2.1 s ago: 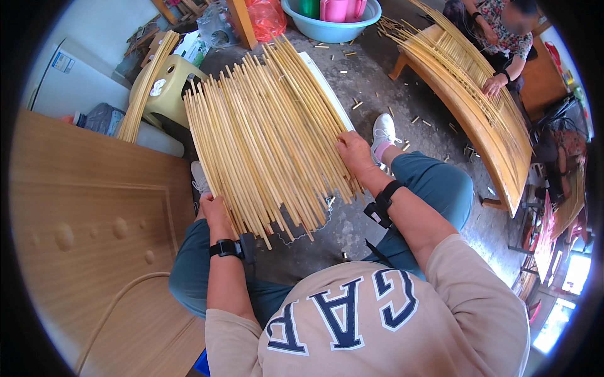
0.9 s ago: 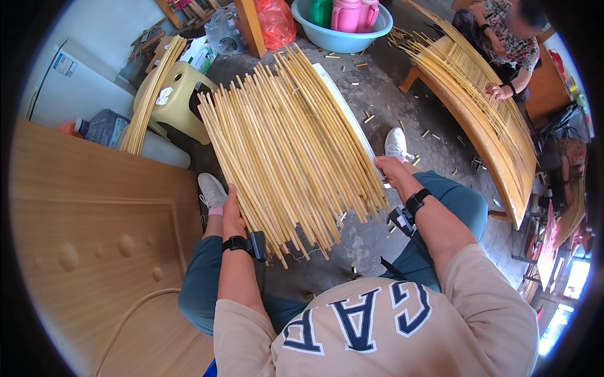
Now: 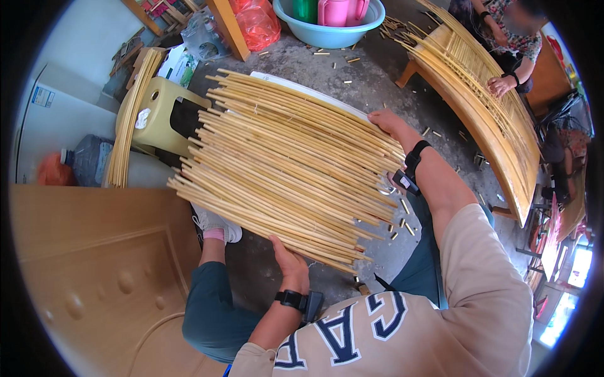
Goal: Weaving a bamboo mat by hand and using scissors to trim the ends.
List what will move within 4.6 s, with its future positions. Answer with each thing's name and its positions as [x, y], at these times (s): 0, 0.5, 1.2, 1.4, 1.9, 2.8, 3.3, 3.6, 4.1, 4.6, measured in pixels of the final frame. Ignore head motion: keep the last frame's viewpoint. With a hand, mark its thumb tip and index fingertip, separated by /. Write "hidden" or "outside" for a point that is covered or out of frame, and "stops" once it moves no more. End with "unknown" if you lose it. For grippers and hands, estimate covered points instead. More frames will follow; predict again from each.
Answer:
small white work table: [313, 95] [286, 91] [264, 88] [264, 88] [264, 88] [264, 88] [264, 88] [264, 88] [264, 88] [307, 224]
red-handled scissors: hidden hidden hidden hidden hidden [414, 195] [436, 196] [507, 186] [360, 253] [357, 236]
left hand: [270, 236]/[279, 226] [285, 236]/[299, 229] [263, 227]/[257, 233] [263, 226]/[257, 232] [248, 229]/[250, 234] [184, 316]/[163, 312] [204, 288]/[179, 277] [231, 233]/[234, 234] [223, 209]/[229, 210] [228, 210]/[231, 204]
right hand: [366, 113]/[366, 116] [347, 99]/[350, 101] [321, 118]/[317, 95] [323, 116]/[319, 94] [431, 78]/[432, 68] [415, 204]/[416, 195] [428, 196]/[429, 200] [493, 191]/[495, 192] [352, 271]/[355, 261] [343, 249]/[350, 238]

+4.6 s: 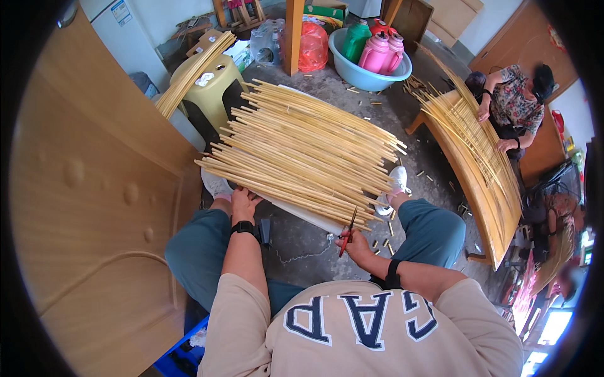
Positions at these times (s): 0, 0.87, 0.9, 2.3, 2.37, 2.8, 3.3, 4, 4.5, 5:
bamboo stick mat: [302, 153] [307, 143] [307, 140] [305, 137] [304, 136] [310, 137] [320, 134] [321, 135] [318, 140] [306, 144]
small white work table: [307, 215] [329, 196] [329, 193] [349, 186] [349, 186] [349, 186] [349, 186] [349, 186] hidden hidden
red-handled scissors: [349, 232] [379, 194] [380, 191] [478, 174] [479, 181] [436, 195] [400, 175] [402, 169] [400, 174] [402, 174]
left hand: [244, 180]/[248, 176] [268, 186]/[270, 181] [269, 186]/[272, 180] [294, 184]/[297, 164] [298, 184]/[301, 163] [294, 192]/[299, 169] [283, 192]/[296, 175] [290, 190]/[301, 177] [294, 210]/[306, 199] [292, 177]/[291, 153]
right hand: [335, 241]/[342, 233] [364, 199]/[370, 194] [365, 196]/[372, 190] [474, 181]/[476, 185] [476, 191]/[478, 195] [436, 199]/[438, 200] [392, 175]/[393, 178] [392, 173]/[392, 174] [391, 182]/[391, 180] [390, 178]/[390, 175]

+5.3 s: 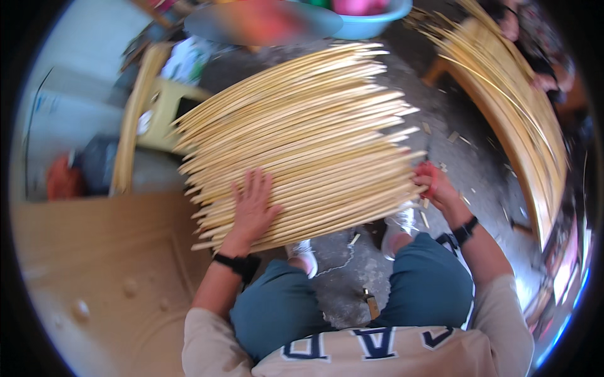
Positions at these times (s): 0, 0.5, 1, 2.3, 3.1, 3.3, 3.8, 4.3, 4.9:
bamboo stick mat: [297, 151] [312, 141] [314, 137] [320, 143] [310, 141] [307, 148] [312, 145] [315, 145] [320, 145]
red-handled scissors: [427, 170] [440, 168] [428, 182] [417, 228] [452, 225] [474, 222] [409, 230] [401, 228] [398, 227]
left hand: [290, 202]/[278, 169] [306, 194]/[294, 153] [331, 189]/[326, 146] [368, 226]/[374, 187] [370, 217]/[374, 187] [371, 216]/[377, 183] [371, 209]/[374, 176] unknown
right hand: [423, 180]/[422, 174] [431, 168]/[429, 176] [419, 185]/[414, 189] [412, 235]/[418, 229] [438, 228]/[445, 226] [464, 224]/[468, 224] [406, 238]/[411, 235] [396, 233]/[399, 235] [392, 230]/[395, 230]

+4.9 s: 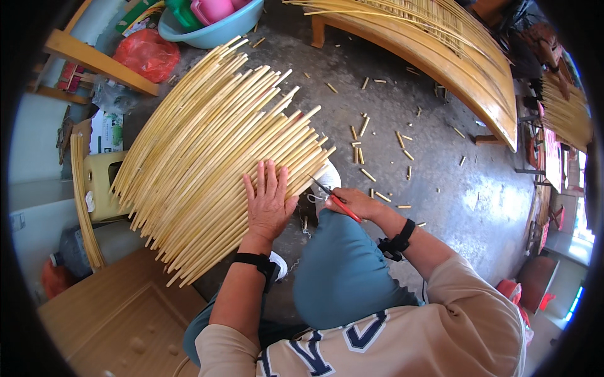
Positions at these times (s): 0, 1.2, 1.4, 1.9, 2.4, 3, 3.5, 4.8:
bamboo stick mat: [217, 158] [201, 169] [206, 165] hidden hidden [216, 160] [216, 160] [226, 153]
left hand: [294, 195]/[282, 165] [259, 173]/[231, 154] [262, 177]/[234, 157] unknown
right hand: [325, 203]/[335, 200] [334, 198]/[337, 194] [332, 196]/[336, 191] [325, 200]/[331, 193] [315, 197]/[327, 194] [313, 197]/[328, 198] [316, 199]/[331, 200] [326, 211]/[337, 202]

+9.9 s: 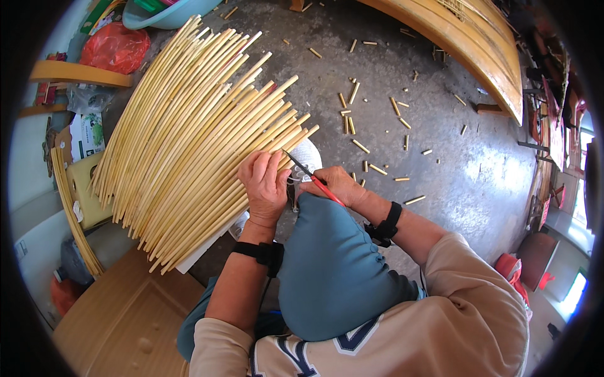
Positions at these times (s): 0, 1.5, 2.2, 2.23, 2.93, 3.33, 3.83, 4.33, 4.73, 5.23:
red-handled scissors: [313, 178] [313, 180] [313, 174] [314, 174] [313, 171] [311, 170] [313, 170] [315, 173] [309, 170] [306, 167]
left hand: [288, 167]/[279, 150] [284, 169]/[278, 154] [273, 157]/[269, 143] stops
right hand: [302, 186]/[319, 186] [305, 188]/[318, 187] [303, 185]/[321, 182] [303, 185]/[321, 182] [305, 181]/[322, 180] [299, 179]/[317, 177] [302, 181]/[316, 180] [306, 182]/[324, 180] [298, 178]/[316, 180] [293, 174]/[309, 177]

